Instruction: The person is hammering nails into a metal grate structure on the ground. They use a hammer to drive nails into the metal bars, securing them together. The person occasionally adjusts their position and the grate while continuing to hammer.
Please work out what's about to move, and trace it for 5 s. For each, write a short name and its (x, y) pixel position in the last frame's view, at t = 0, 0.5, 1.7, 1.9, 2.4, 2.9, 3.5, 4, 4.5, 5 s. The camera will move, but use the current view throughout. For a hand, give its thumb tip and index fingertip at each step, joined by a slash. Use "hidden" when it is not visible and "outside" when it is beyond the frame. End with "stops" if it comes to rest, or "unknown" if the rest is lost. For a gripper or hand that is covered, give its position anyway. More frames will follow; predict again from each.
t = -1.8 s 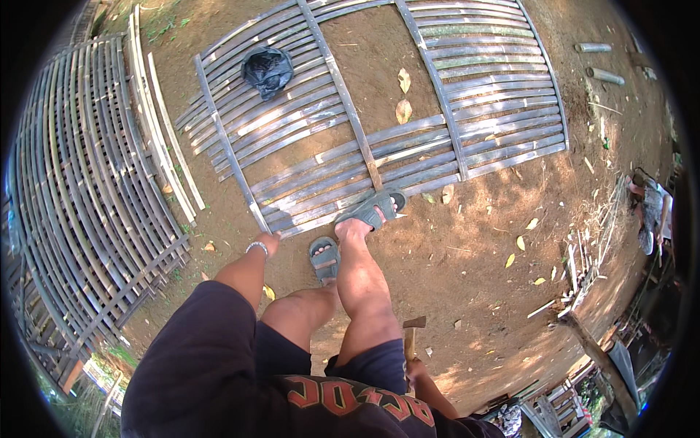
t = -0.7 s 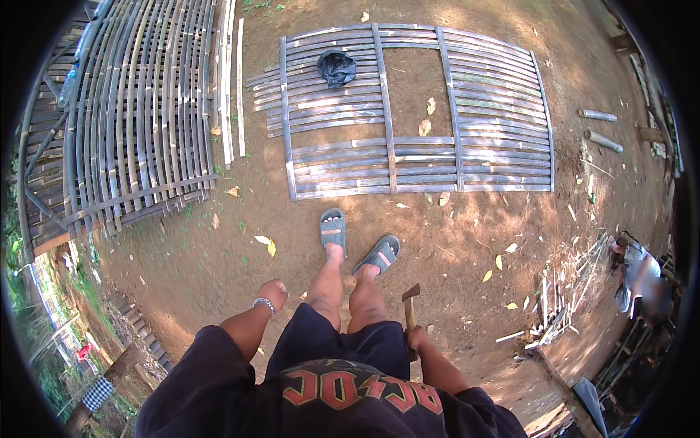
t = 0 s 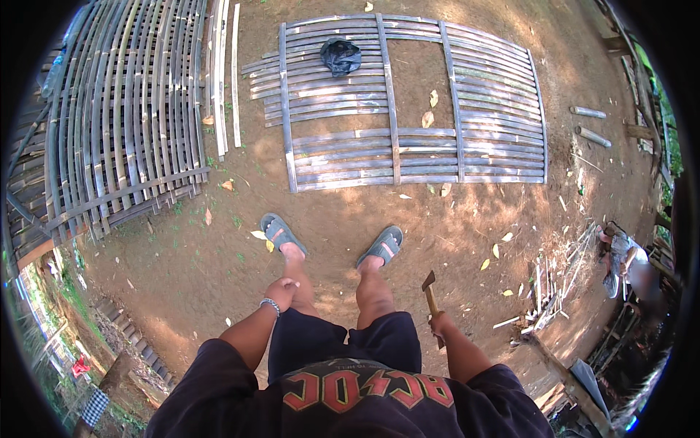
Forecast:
wooden-handled hatchet hammer: (432, 300) (386, 243) (368, 230) (374, 208) (409, 176) (409, 157) stops
black plastic bag: (340, 57) (340, 57) (340, 57) (340, 57) (340, 57) (344, 54) (323, 63) (317, 59) (315, 56) (320, 61)
left hand: (296, 285)/(292, 285) (216, 290)/(214, 291) (211, 220)/(211, 224) (213, 188)/(212, 190) (278, 108)/(279, 101) (337, 68)/(339, 57) (312, 57)/(315, 58) (311, 51)/(314, 44) stops
right hand: (426, 322)/(430, 321) (376, 267)/(382, 268) (352, 248)/(362, 254) (353, 216)/(352, 225) (392, 175)/(396, 189) (392, 162)/(403, 175) (391, 161)/(401, 172) (392, 156)/(403, 169) stops

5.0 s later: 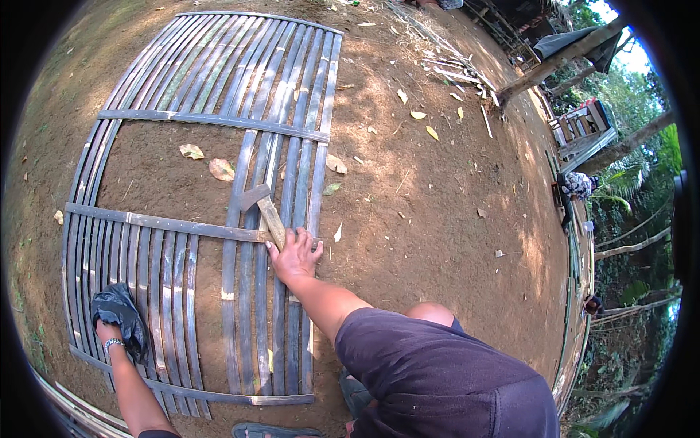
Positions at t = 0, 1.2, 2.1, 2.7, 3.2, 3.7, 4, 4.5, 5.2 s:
wooden-handled hatchet hammer: (270, 217) (290, 195) (297, 185) (203, 317) (164, 356) (165, 355) (172, 357) (200, 364) (208, 370)
black plastic bag: (119, 315) (121, 329) stops
left hand: (104, 317)/(102, 314) (208, 406)/(204, 405) (199, 381)/(195, 384) stops
right hand: (269, 244)/(289, 229) (287, 217)/(313, 203) (301, 210)/(322, 198) (229, 335)/(232, 332) (195, 367)/(186, 358) (195, 367)/(187, 358) (201, 372)/(193, 364) (227, 372)/(215, 361) (227, 366)/(213, 359)

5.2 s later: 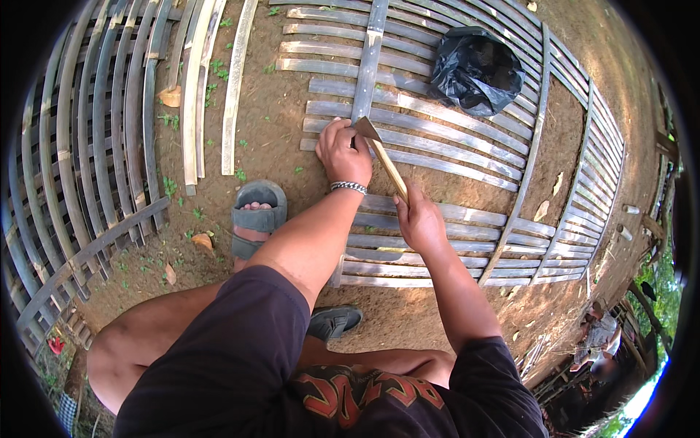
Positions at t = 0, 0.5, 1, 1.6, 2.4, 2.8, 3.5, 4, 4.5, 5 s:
wooden-handled hatchet hammer: (386, 163) (407, 153) (392, 166) (402, 169) (389, 166) (390, 165) (379, 172) (463, 216) (455, 204) (455, 199)
left hand: (357, 134)/(357, 133) (358, 135)/(350, 123) (350, 151)/(334, 127) (351, 153)/(336, 128) unknown
right hand: (399, 198)/(406, 178) (404, 194)/(415, 175) (395, 204)/(403, 185) (398, 204)/(407, 180) (395, 202)/(401, 179) (398, 197)/(401, 183) (391, 206)/(396, 193) (436, 215)/(439, 215) (429, 210)/(431, 210) (427, 209)/(429, 207)

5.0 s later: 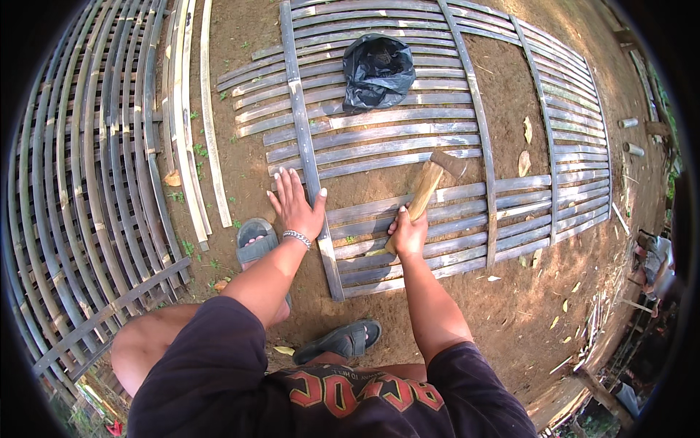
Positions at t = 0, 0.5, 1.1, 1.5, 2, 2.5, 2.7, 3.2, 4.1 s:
wooden-handled hatchet hammer: (425, 188) (423, 189) (422, 194) (420, 191) (427, 193) (428, 194) (428, 193) (384, 205) (358, 202)
left hand: (323, 191)/(292, 167) (374, 56)/(369, 55) (376, 51)/(371, 50) (357, 58)/(359, 50) (310, 183)/(305, 186) (318, 184)/(312, 184) (318, 185)/(314, 183) (320, 183)/(318, 178) (320, 182)/(319, 180)
right hand: (402, 207)/(405, 206) (396, 208)/(401, 208) (398, 211)/(401, 213) (397, 209)/(401, 210) (402, 208)/(407, 208) (405, 211)/(409, 211) (404, 211)/(409, 210) (371, 236)/(378, 232) (360, 235)/(366, 218)

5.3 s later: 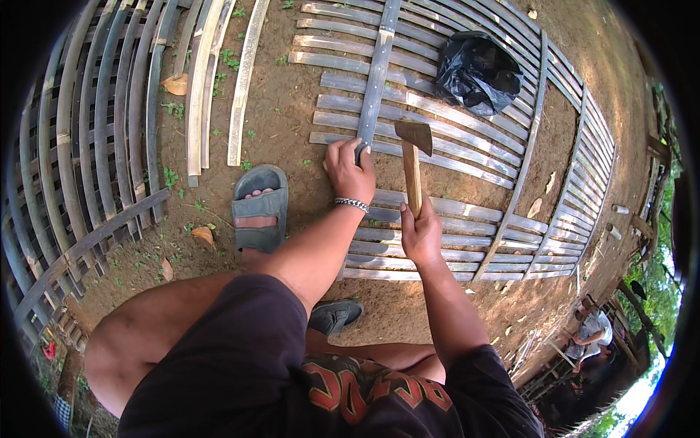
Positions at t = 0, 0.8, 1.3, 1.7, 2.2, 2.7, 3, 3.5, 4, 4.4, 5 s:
wooden-handled hatchet hammer: (412, 170) (392, 182) (388, 178) (395, 177) (414, 200) (394, 176) (414, 177) (434, 150) (430, 149) (409, 173) (401, 179)
left hand: (364, 152)/(356, 141) (358, 160)/(338, 138) (358, 160)/(340, 136) unknown
right hand: (405, 206)/(414, 189) (394, 212)/(400, 192) (397, 212)/(402, 192) (399, 211)/(400, 194) (399, 213)/(403, 196) (403, 210)/(402, 193) (402, 206)/(407, 192) (401, 170)/(410, 161) (399, 169)/(407, 161) (395, 202)/(404, 187) (402, 211)/(406, 189)

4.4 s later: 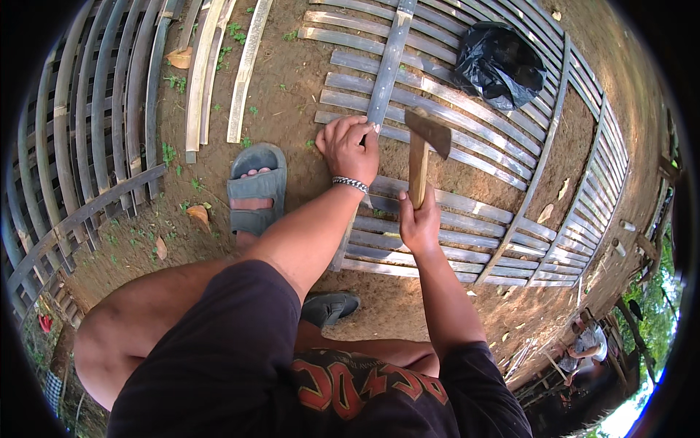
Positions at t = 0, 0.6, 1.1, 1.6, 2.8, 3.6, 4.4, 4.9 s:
wooden-handled hatchet hammer: (419, 162) (410, 168) (411, 163) (431, 176) (424, 159) (445, 126) (419, 129) (428, 127)
left hand: (372, 132)/(370, 129) (371, 132)/(369, 130) (372, 132)/(369, 128) (346, 129)/(319, 113) (342, 133)/(318, 113) (346, 124)/(321, 102) (344, 120)/(320, 100) unknown
right hand: (402, 192)/(413, 178) (409, 202)/(415, 179) (408, 200)/(417, 179) (414, 209)/(424, 192) (447, 192)/(443, 166) (447, 168)/(446, 139) (433, 166)/(430, 139) (437, 165)/(437, 139)

